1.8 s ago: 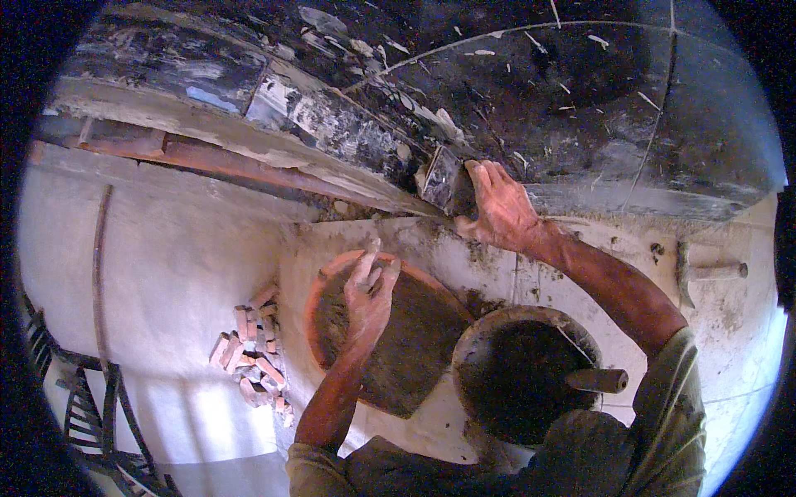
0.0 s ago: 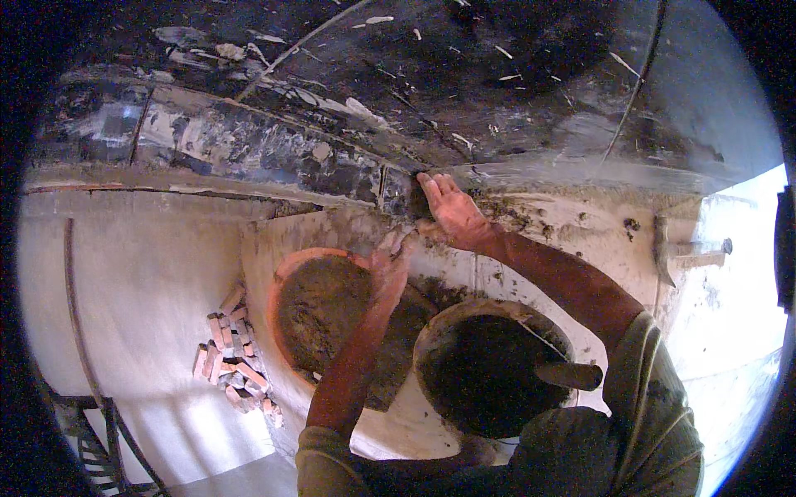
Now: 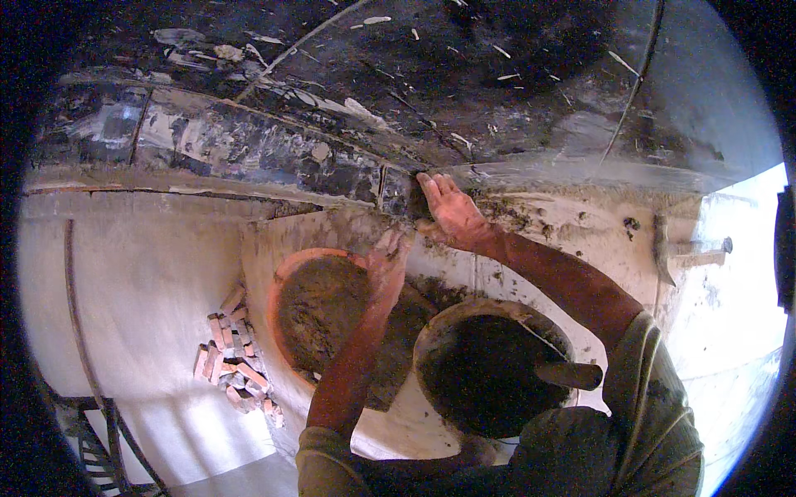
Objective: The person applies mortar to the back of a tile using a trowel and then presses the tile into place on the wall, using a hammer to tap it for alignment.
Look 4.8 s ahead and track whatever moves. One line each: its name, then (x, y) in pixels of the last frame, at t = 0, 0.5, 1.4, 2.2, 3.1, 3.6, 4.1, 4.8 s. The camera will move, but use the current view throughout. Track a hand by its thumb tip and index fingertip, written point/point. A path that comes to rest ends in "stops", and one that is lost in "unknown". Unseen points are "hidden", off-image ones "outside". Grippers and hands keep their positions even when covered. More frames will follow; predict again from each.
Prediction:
small dark tile piece: (403, 194) (404, 188) (407, 192) (418, 194) (420, 184) (425, 188) (406, 185) (419, 196)
left hand: (406, 244)/(401, 231) (402, 221)/(399, 216) (405, 216)/(402, 218) (415, 203)/(406, 208) (418, 211)/(411, 220) (408, 223)/(353, 214) (411, 205)/(352, 201) (388, 284)/(370, 254)
right hand: (426, 225)/(424, 175) (429, 216)/(425, 179) (436, 211)/(424, 177) (470, 202)/(467, 193) (470, 205)/(466, 198) (451, 197)/(449, 191) (432, 201)/(445, 195) (549, 250)/(544, 242)

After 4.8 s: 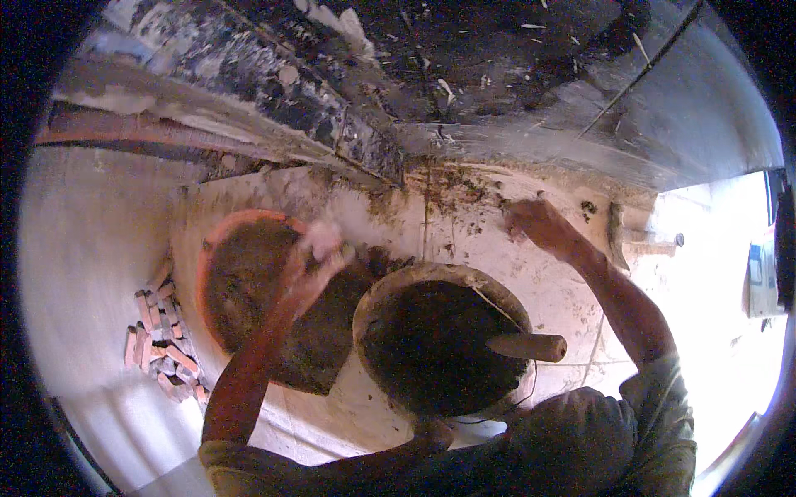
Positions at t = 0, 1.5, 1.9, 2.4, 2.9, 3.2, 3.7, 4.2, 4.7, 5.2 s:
mortar bucket with trowel: (444, 342) (308, 374) (306, 370) (293, 380) stops
left hand: (336, 250)/(315, 216) (252, 369)/(249, 377) (250, 386)/(253, 394) (249, 396)/(245, 382) (247, 406)/(244, 393) (250, 406)/(247, 394) (247, 408)/(243, 396) (245, 412)/(242, 401) (249, 414)/(244, 403) (241, 419)/(239, 407)
right hand: (508, 225)/(501, 217) (506, 293)/(501, 290) (494, 269)/(493, 258) (361, 211)/(380, 155) (324, 212)/(369, 151) (320, 208)/(360, 147) (317, 201)/(351, 141) (372, 214)/(364, 179) (365, 173)/(361, 118) (372, 168)/(366, 114)

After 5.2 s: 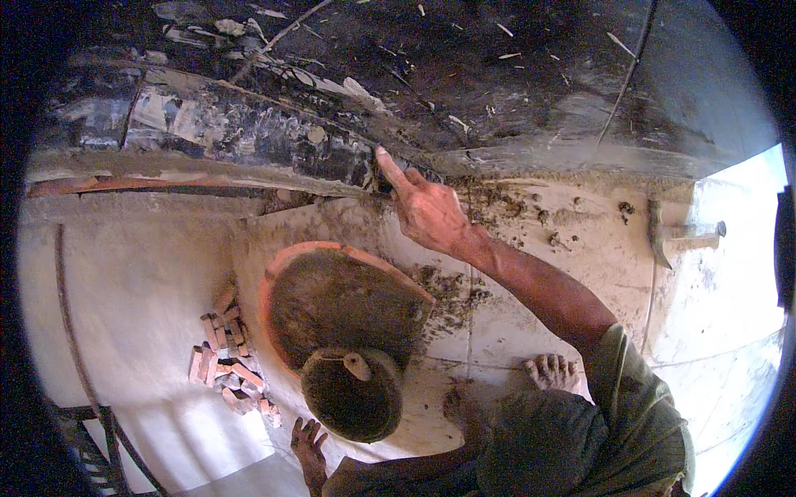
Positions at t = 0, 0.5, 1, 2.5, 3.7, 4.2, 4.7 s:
wooden-handled claw hammer: (673, 239) (673, 239) (673, 239) (673, 239) (683, 242) (691, 240) (587, 231)
left hand: (301, 429)/(300, 418) (275, 433)/(272, 420) (228, 362)/(215, 344) (292, 271)/(282, 250) (418, 209)/(366, 209) (418, 191)/(362, 209) (413, 177)/(349, 204)
right hand: (407, 199)/(391, 152) (468, 270)/(448, 236) (555, 290)/(558, 259) unknown

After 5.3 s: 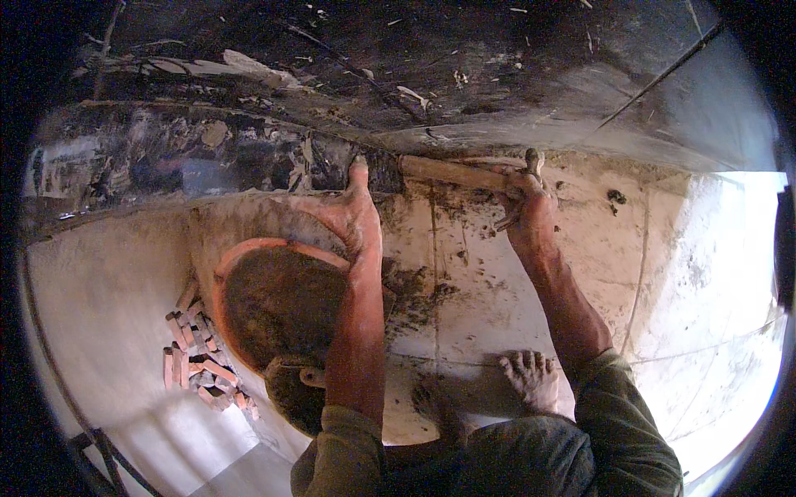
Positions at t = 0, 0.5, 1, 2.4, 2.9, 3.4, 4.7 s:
wooden-handled claw hammer: (495, 183) (500, 183) (492, 179) (485, 184) (486, 188) (464, 192) (514, 201)
left hand: (358, 161)/(292, 196) (360, 161)/(291, 198) (359, 160)/(290, 195) (344, 150)/(274, 200) (342, 150)/(276, 201) (336, 146)/(283, 197) (342, 158)/(277, 185)
right hand: (521, 175)/(514, 168) (523, 178)/(519, 167) (521, 181)/(520, 167) (525, 191)/(523, 167) (532, 195)/(528, 170) (518, 204)/(523, 162) (548, 217)/(543, 186)

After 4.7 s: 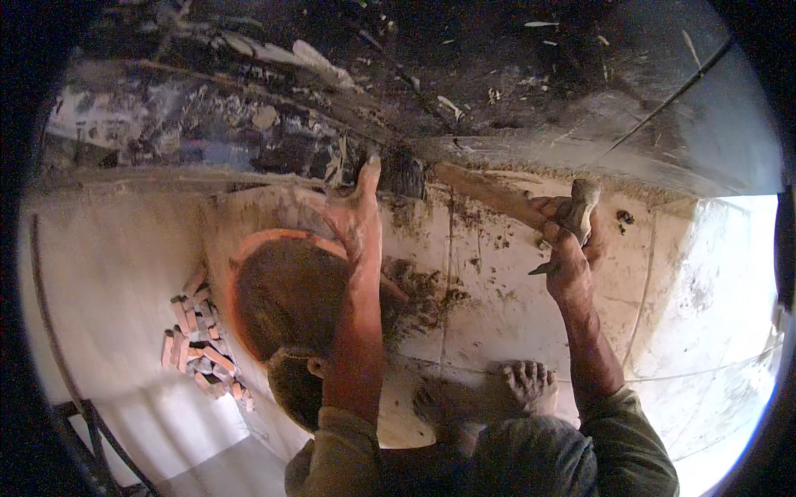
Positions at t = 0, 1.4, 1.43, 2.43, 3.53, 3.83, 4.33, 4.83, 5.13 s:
wooden-handled claw hammer: (529, 211) (508, 203) (504, 199) (513, 198) (499, 185) (507, 190) (502, 187) (492, 190) (494, 191)
left hand: (371, 160)/(305, 181) (374, 157)/(297, 181) (374, 158)/(296, 182) (407, 188)/(326, 195) (384, 165)/(306, 167) (376, 168)/(291, 174) (373, 168)/(287, 187) (369, 170)/(284, 189) (361, 156)/(275, 180)
right hand: (559, 230)/(555, 201) (533, 208)/(527, 189) (530, 207)/(525, 188) (564, 206)/(564, 175) (535, 191)/(532, 169) (536, 192)/(534, 174) (537, 198)/(525, 175) (526, 199)/(522, 178) (526, 209)/(526, 191)

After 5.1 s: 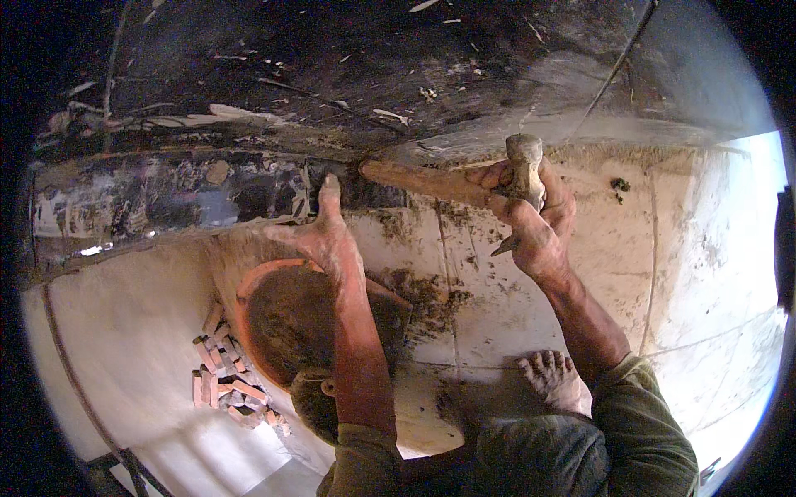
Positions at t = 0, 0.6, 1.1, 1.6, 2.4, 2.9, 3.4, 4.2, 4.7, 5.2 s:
wooden-handled claw hammer: (470, 188) (470, 188) (472, 189) (471, 189) (504, 199) (487, 190) (488, 187) (492, 196) stops
left hand: (334, 177)/(261, 215) (330, 184)/(257, 216) (331, 185)/(256, 214) (330, 185)/(264, 221) (336, 189)/(267, 216) (336, 187)/(268, 208) (342, 191)/(262, 221) (318, 223)/(311, 229) (313, 227)/(311, 242) (317, 229)/(311, 241)
right hand: (506, 201)/(505, 181) (506, 202)/(502, 179) (508, 200)/(502, 172) (506, 195)/(497, 172) (523, 196)/(521, 177) (519, 188)/(512, 175) (518, 183)/(514, 167) (518, 192)/(511, 180) (512, 194)/(508, 181) (523, 194)/(518, 184)

